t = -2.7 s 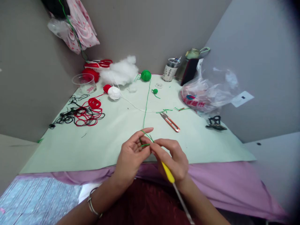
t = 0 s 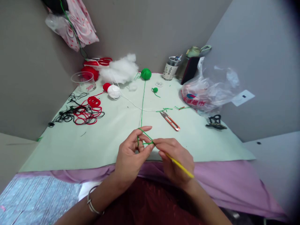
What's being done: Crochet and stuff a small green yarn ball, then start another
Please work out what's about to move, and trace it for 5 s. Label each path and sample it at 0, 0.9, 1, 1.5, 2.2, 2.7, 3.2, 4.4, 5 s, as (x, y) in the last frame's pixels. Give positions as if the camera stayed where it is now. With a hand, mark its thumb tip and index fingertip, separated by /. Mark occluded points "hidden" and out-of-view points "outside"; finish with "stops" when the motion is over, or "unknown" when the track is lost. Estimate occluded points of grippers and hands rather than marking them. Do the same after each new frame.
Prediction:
yellow-handled crochet hook: (185, 170) (198, 150) (194, 144) (191, 140) (192, 175) (186, 168) (190, 149) (198, 152) (196, 168)
left hand: (156, 144)/(150, 128) (155, 138)/(155, 130) (157, 139)/(155, 131) (157, 143)/(154, 130) (153, 143)/(152, 131) (154, 139)/(154, 129) (159, 143)/(156, 131) (154, 144)/(154, 133) (154, 144)/(152, 132)
right hand: (160, 151)/(152, 148) (169, 142)/(162, 140) (169, 141)/(162, 141) (171, 138)/(164, 140) (166, 154)/(156, 151) (162, 149)/(154, 144) (162, 143)/(155, 141) (170, 146)/(161, 145) (167, 153)/(156, 152)

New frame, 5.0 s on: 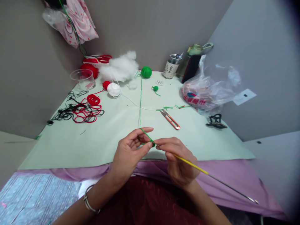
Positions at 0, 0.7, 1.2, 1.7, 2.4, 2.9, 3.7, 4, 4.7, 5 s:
yellow-handled crochet hook: (197, 167) (164, 173) (190, 143) (193, 142) (194, 142) (199, 149) (199, 158) (198, 148) stops
right hand: (167, 152)/(156, 150) (155, 150)/(147, 145) (165, 139)/(158, 138) (169, 139)/(162, 139) (174, 140)/(165, 140) (173, 145)/(165, 144) (168, 149)/(161, 146) (173, 144)/(165, 143) (175, 142)/(167, 141) (174, 143)/(166, 144)

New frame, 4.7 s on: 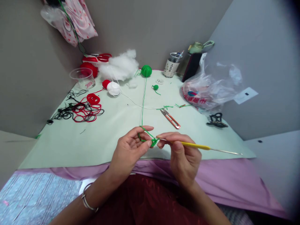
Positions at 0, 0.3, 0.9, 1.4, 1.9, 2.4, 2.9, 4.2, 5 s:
yellow-handled crochet hook: (199, 146) (199, 145) (194, 171) (183, 172) (188, 156) (168, 169) (190, 138) (203, 153) (201, 156)
left hand: (154, 141)/(152, 130) (154, 141)/(154, 131) (152, 142)/(152, 132) (156, 140)/(155, 128) (160, 142)/(155, 126) (158, 140)/(155, 126) (153, 139)/(156, 131) (156, 141)/(153, 131) (156, 142)/(154, 133)
right hand: (175, 141)/(167, 140) (174, 142)/(166, 142) (166, 151)/(157, 148) (161, 150)/(154, 144) (161, 144)/(155, 141) (155, 146)/(151, 139) (174, 136)/(166, 138) (174, 145)/(166, 144) (171, 147)/(164, 144)

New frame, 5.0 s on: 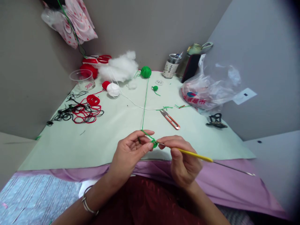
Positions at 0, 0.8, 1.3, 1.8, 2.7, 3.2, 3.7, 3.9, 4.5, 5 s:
yellow-handled crochet hook: (201, 157) (189, 146) (185, 162) (186, 146) (198, 151) (196, 158) (170, 178) (196, 149) (186, 139) (181, 137)
left hand: (156, 143)/(154, 135) (156, 142)/(156, 130) (157, 142)/(157, 129) (156, 144)/(155, 135) (152, 142)/(152, 133) (153, 143)/(153, 135) (156, 144)/(157, 132) (154, 141)/(156, 132) (154, 141)/(153, 135) (153, 141)/(151, 130)
right hand: (170, 148)/(164, 146) (166, 141)/(158, 141) (158, 148)/(153, 143) (165, 141)/(158, 142) (171, 145)/(164, 144) (166, 148)/(159, 145) (157, 151)/(151, 147) (171, 143)/(162, 142) (166, 138)/(159, 137) (166, 135)/(159, 137)

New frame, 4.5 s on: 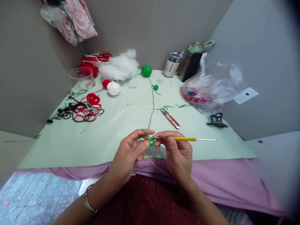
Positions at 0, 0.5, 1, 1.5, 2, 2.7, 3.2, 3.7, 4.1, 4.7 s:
yellow-handled crochet hook: (187, 139) (182, 136) (186, 139) (194, 157) (195, 156) (192, 147) (188, 144) (190, 142) (195, 148) (197, 164)
left hand: (154, 140)/(154, 134) (154, 140)/(152, 129) (151, 139)/(149, 130) (148, 137)/(146, 127) (151, 136)/(147, 128) (151, 136)/(152, 131) (155, 142)/(150, 127) (153, 140)/(152, 127) (155, 142)/(151, 128) (153, 141)/(149, 129)
right hand: (166, 137)/(159, 137) (166, 134)/(159, 136) (169, 137)/(160, 138) (168, 148)/(158, 143) (170, 147)/(160, 143) (172, 143)/(163, 141) (168, 140)/(161, 138) (172, 140)/(163, 140) (171, 144)/(162, 144) (167, 151)/(158, 147)

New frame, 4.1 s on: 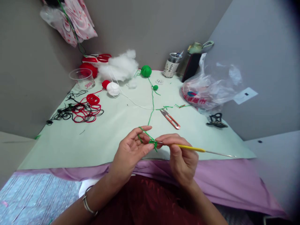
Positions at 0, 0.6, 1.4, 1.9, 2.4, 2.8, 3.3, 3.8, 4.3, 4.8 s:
yellow-handled crochet hook: (195, 149) (197, 164) (186, 170) (178, 175) (165, 175) (191, 147) (186, 143) (187, 140) (184, 141) (178, 162)
left hand: (155, 142)/(151, 128) (153, 141)/(149, 129) (151, 140)/(149, 131) (150, 140)/(148, 130) (156, 142)/(153, 128) (154, 141)/(150, 126) (155, 143)/(153, 128) (155, 144)/(154, 127) (157, 142)/(154, 127) (156, 141)/(148, 123)
right hand: (171, 144)/(162, 144) (167, 151)/(158, 147) (159, 153)/(151, 148) (157, 152)/(150, 148) (153, 151)/(147, 145) (172, 143)/(163, 144) (165, 141)/(158, 141) (173, 138)/(164, 140) (165, 139)/(156, 138) (156, 146)/(150, 141)

